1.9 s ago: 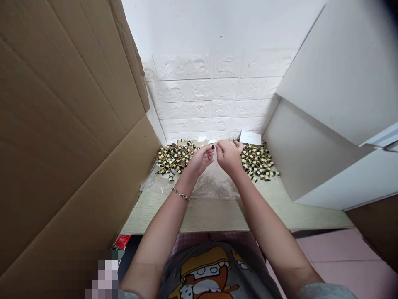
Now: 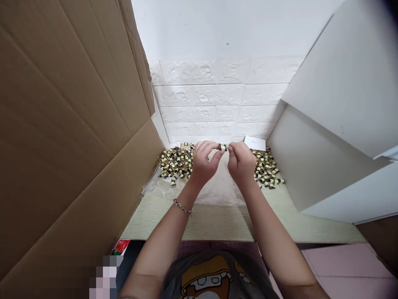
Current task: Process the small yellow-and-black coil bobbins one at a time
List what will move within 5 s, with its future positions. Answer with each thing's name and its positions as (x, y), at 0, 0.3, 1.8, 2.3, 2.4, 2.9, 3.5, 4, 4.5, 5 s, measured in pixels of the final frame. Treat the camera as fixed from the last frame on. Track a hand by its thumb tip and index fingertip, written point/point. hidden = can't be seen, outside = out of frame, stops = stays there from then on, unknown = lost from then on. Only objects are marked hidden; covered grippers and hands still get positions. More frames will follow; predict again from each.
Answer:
yellow-and-black coil bobbin: (222, 147) (220, 148) (216, 149) (215, 149) (215, 149) (216, 152) (216, 155) (216, 153) (215, 151) (215, 149)
left hand: (223, 150)/(223, 152) (222, 148)/(221, 156) (216, 148)/(217, 154) (217, 148)/(214, 157) (217, 148)/(214, 157) (219, 152)/(211, 159) (218, 155)/(215, 162) (215, 150)/(216, 155) (216, 150)/(213, 157) (216, 148)/(213, 158)
right hand: (231, 147)/(226, 152) (229, 148)/(226, 153) (221, 152)/(221, 157) stops

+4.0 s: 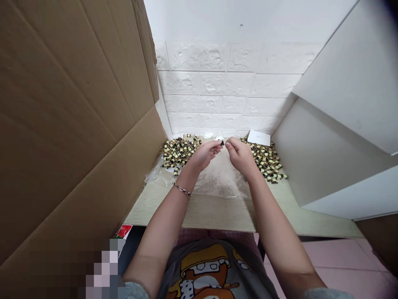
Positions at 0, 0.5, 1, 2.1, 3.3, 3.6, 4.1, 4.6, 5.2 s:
yellow-and-black coil bobbin: (221, 144) (221, 142) (221, 139) (238, 166) (231, 166) (235, 171) (234, 173) (222, 147) (229, 132)
left hand: (221, 141)/(221, 146) (222, 141)/(218, 148) (222, 138)/(218, 149) (238, 170)/(238, 171) (232, 169)/(233, 173) (235, 175)/(238, 172) (234, 177)/(236, 173) (224, 149)/(225, 145) (231, 136)/(231, 133)
right hand: (227, 144)/(227, 151) (225, 145)/(226, 152) (225, 144)/(225, 151) (246, 170)/(249, 167) (242, 173)/(240, 171) (242, 179)/(244, 176) (241, 179)/(243, 177) (243, 150)/(241, 147) (238, 129)/(234, 131)

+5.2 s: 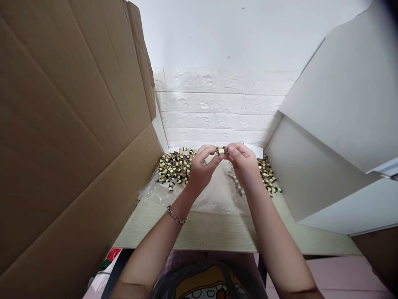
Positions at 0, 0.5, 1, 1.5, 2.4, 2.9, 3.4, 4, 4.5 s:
yellow-and-black coil bobbin: (221, 151) (219, 154) (218, 156) (214, 154) (219, 157) (220, 158) (216, 154) (215, 157) (216, 158)
left hand: (223, 155)/(223, 152) (225, 163)/(219, 146) (221, 161)/(219, 152) (217, 159)/(217, 147) (222, 162)/(223, 153) (223, 162)/(223, 154) (218, 156)/(219, 150) (214, 154)/(216, 156) (216, 157)/(219, 159)
right hand: (229, 148)/(225, 150) (228, 153)/(227, 155) (226, 154)/(225, 153) (223, 158)/(229, 174) (223, 158)/(226, 172) (224, 158)/(228, 172) (226, 158)/(233, 175) (220, 158)/(217, 155) (218, 158)/(217, 160)

